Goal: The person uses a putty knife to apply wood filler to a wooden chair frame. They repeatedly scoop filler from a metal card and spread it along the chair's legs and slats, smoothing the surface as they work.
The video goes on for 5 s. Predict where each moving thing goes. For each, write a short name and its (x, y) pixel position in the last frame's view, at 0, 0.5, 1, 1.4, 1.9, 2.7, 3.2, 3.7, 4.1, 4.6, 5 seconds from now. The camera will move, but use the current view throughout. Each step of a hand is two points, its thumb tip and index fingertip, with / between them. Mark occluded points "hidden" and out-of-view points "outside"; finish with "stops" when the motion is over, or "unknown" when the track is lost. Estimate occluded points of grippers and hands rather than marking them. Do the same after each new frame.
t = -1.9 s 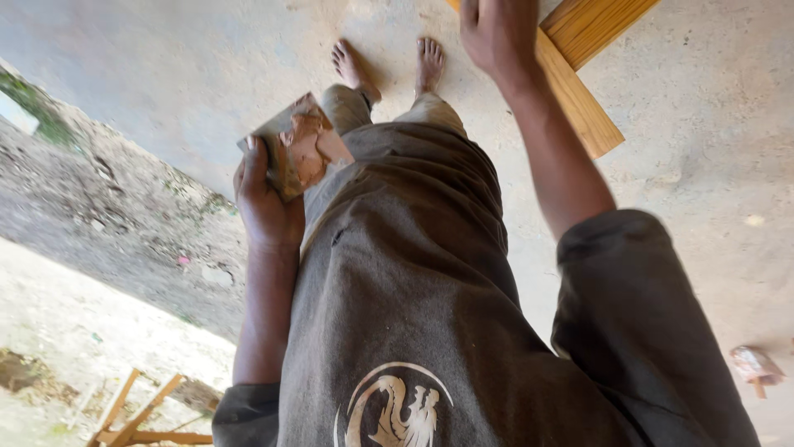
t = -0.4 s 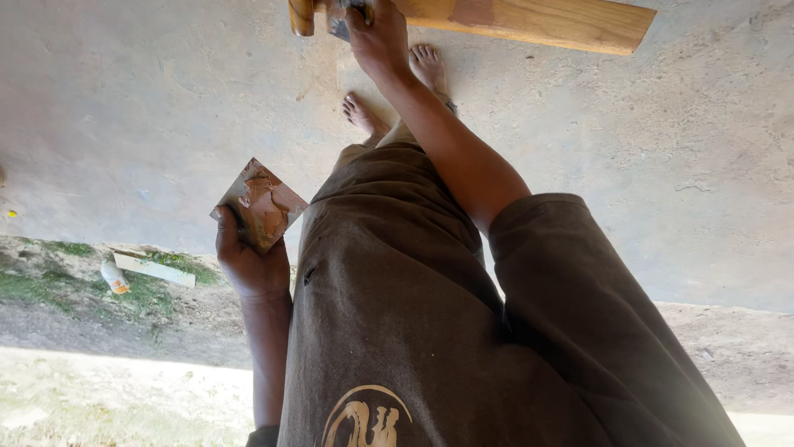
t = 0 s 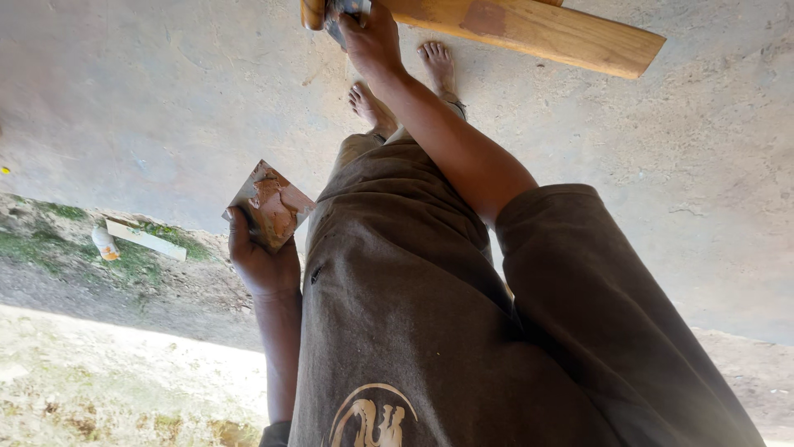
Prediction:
square metal card with a lump of wood filler: (268, 206) (288, 210) (283, 208) (244, 195) (229, 192) (215, 215) (185, 182) (208, 174) (227, 169) (240, 150) (255, 159)
flat metal putty scraper: (344, 21) (403, 35) (368, 38) (366, 22) (401, 48) (324, 38) (352, 53) (336, 47) (348, 58) (351, 44) (351, 23)
left hand: (226, 214)/(249, 189) (247, 218)/(270, 194) (245, 217)/(266, 193) (200, 199)/(221, 175) (185, 192)/(209, 173) (184, 191)/(208, 188) (152, 153)/(181, 151) (181, 142)/(206, 145) (197, 136)/(224, 142) (204, 117)/(236, 132) (212, 132)/(244, 132)
right hand: (342, 13)/(344, 12) (406, 39)/(406, 21) (376, 41)/(381, 9) (365, 25)/(367, 1) (401, 54)/(403, 44) (306, 57)/(324, 36) (353, 65)/(347, 45) (340, 58)/(333, 42) (352, 65)/(357, 44) (354, 35)/(350, 17) (351, 13)/outside

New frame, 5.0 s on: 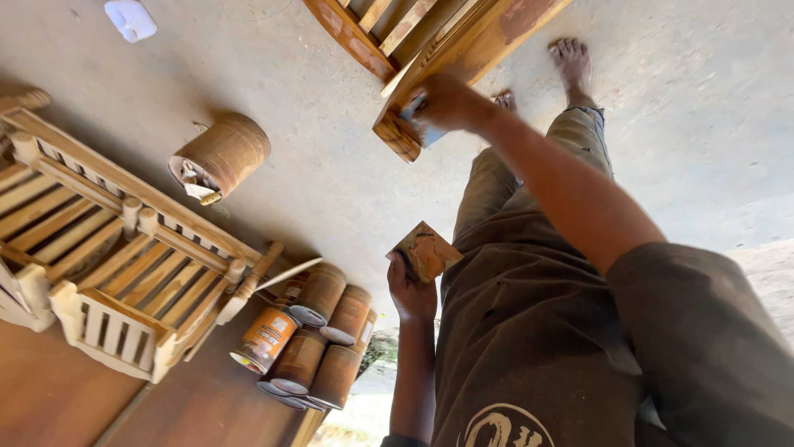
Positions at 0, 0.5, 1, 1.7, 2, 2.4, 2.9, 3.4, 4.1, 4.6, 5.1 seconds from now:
square metal card with a lump of wood filler: (424, 253) (444, 251) (403, 205) (403, 220) (445, 242) (493, 267) (517, 273) (527, 270) (534, 266) (527, 223) (517, 229)
flat metal putty scraper: (419, 118) (423, 100) (505, 44) (420, 74) (426, 81) (393, 96) (395, 87) (392, 73) (403, 42) outside outside
left hand: (389, 256)/(408, 241) (413, 262)/(428, 241) (378, 220)/(388, 200) (380, 240)/(387, 222) (420, 267)/(428, 244) (467, 301)/(469, 276) (494, 305)/(490, 277) (503, 305)/(501, 275) (506, 298)/(502, 272) (497, 257)/(496, 230) (494, 258)/(494, 233)
right hand: (413, 114)/(404, 102) (422, 93)/(416, 84) (506, 46)/(498, 24) (440, 67)/(417, 81) (449, 71)/(432, 92) (404, 67)/(394, 96) (404, 53)/(396, 83) (397, 31)/(392, 70) (408, 35)/(391, 42) outside outside

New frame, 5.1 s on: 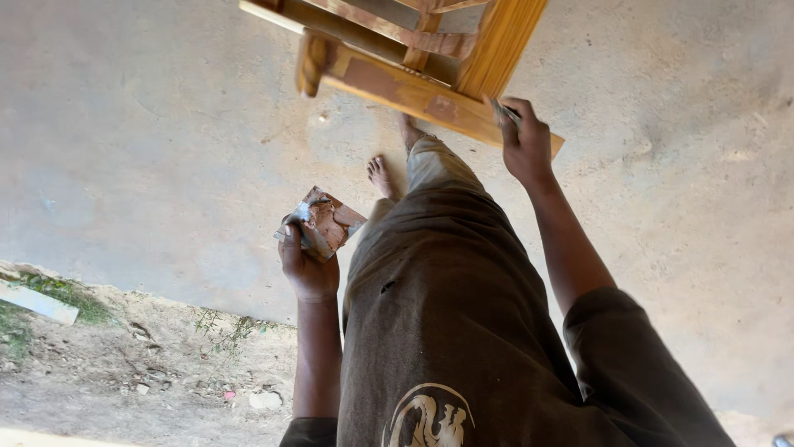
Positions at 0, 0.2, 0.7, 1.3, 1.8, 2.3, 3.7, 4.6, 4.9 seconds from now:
square metal card with a lump of wood filler: (321, 223) (310, 252) (324, 249) (347, 238) (341, 216) (326, 199) (366, 149) (370, 158) (378, 152)
flat metal putty scraper: (501, 115) (462, 108) (479, 77) (449, 102) (459, 94) (494, 86) (486, 95) (470, 122) (479, 111)
left hand: (286, 230)/(301, 213) (276, 259)/(287, 246) (294, 254)/(305, 238) (312, 240)/(327, 223) (310, 220)/(323, 201) (292, 204)/(306, 189) (334, 144)/(347, 140) (337, 156)/(351, 152) (344, 152)/(358, 145)
right hand: (505, 118)/(506, 103) (468, 102)/(459, 88) (478, 77)/(472, 65) (457, 111)/(442, 99) (469, 94)/(456, 82) (496, 87)/(489, 79) (502, 113)/(489, 92) (476, 124)/(462, 117) (486, 111)/(472, 105)

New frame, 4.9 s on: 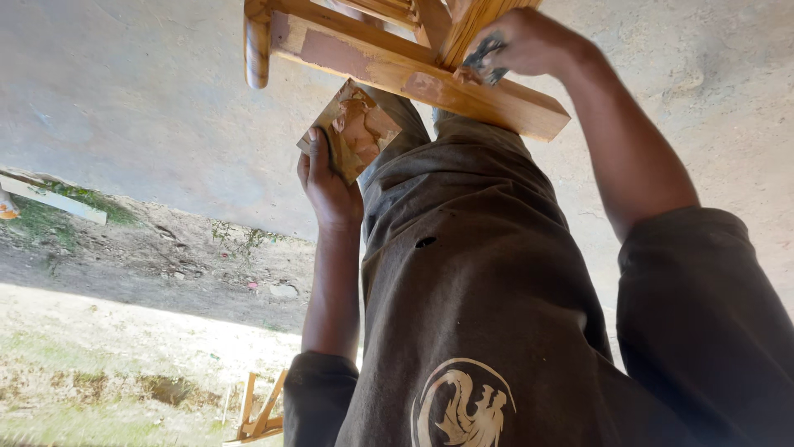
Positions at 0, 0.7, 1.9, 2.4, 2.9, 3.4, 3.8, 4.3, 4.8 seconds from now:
square metal card with a lump of wood filler: (350, 132) (341, 147) (345, 150) (277, 140) (217, 98) (199, 86) (178, 46) (177, 58) (258, 112)
flat metal putty scraper: (481, 62) (447, 69) (495, 73) (505, 55) (521, 68) (519, 73) (560, 89) (501, 86) (507, 83)
left hand: (310, 136)/(328, 122) (303, 149)/(321, 135) (303, 154)/(323, 142) (232, 147)/(257, 138) (167, 105)/(196, 94) (146, 94)/(175, 81) (116, 49)/(150, 35) (108, 48)/(141, 26) (194, 98)/(228, 78)
right hand: (489, 65)/(475, 53) (461, 95)/(444, 80) (499, 75)/(478, 64) (515, 46)/(510, 29) (541, 52)/(533, 37) (527, 60)/(523, 53) (559, 91)/(562, 71) (508, 90)/(512, 79) (514, 88)/(510, 76)

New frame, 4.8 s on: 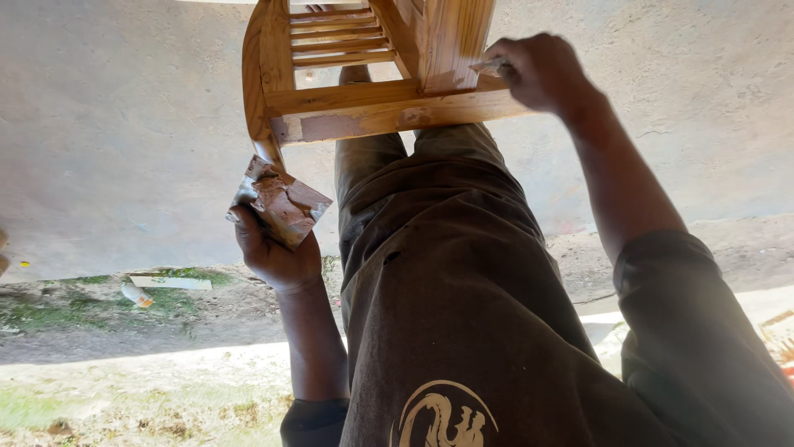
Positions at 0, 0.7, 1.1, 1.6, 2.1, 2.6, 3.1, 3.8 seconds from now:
square metal card with a lump of wood filler: (279, 202) (293, 209) (303, 209) (304, 227) (298, 230) (300, 225) (294, 228) (293, 223)
flat metal putty scraper: (493, 67) (477, 68) (476, 73) (484, 62) (496, 53) (472, 85) (461, 80) (459, 64)
left hand: (230, 215)/(248, 188) (245, 223)/(262, 194) (257, 222)/(274, 192) (260, 241)/(274, 216) (255, 243)/(269, 217) (255, 235)/(272, 202) (246, 236)/(268, 196) (242, 227)/(264, 187)
right hand: (501, 69)/(494, 58) (492, 71)/(475, 65) (492, 68)/(470, 58) (495, 66)/(471, 53) (508, 56)/(490, 45) (491, 88)/(465, 81) (489, 82)/(457, 72) (484, 72)/(461, 66)

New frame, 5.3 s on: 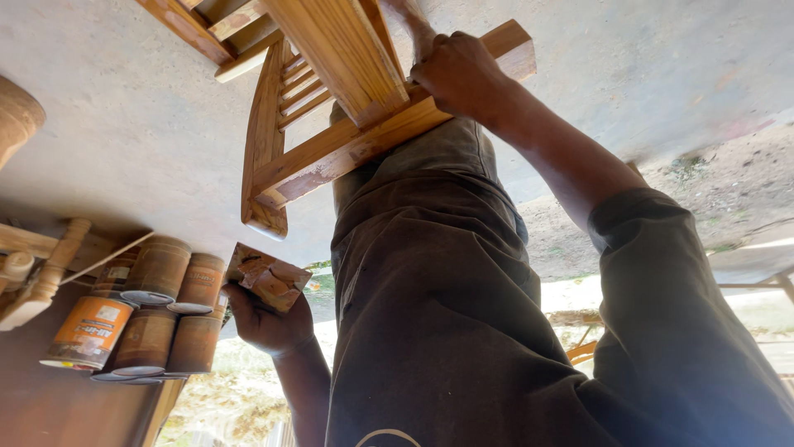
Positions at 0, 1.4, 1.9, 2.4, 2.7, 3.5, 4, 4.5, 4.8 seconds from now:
square metal card with a lump of wood filler: (267, 279) (278, 270) (283, 266) (284, 272) (292, 272) (301, 265) (296, 255) (277, 262) (272, 264)
flat metal putty scraper: (413, 79) (418, 86) (425, 74) (432, 62) (436, 55) (431, 38) (543, 64) (473, 81) (519, 34)
left hand: (222, 293)/(229, 255) (232, 284)/(240, 246) (239, 279)/(252, 248) (241, 285)/(255, 254) (250, 284)/(263, 254) (265, 280)/(276, 255) (258, 268)/(271, 237) (238, 272)/(252, 239) (233, 276)/(248, 247)

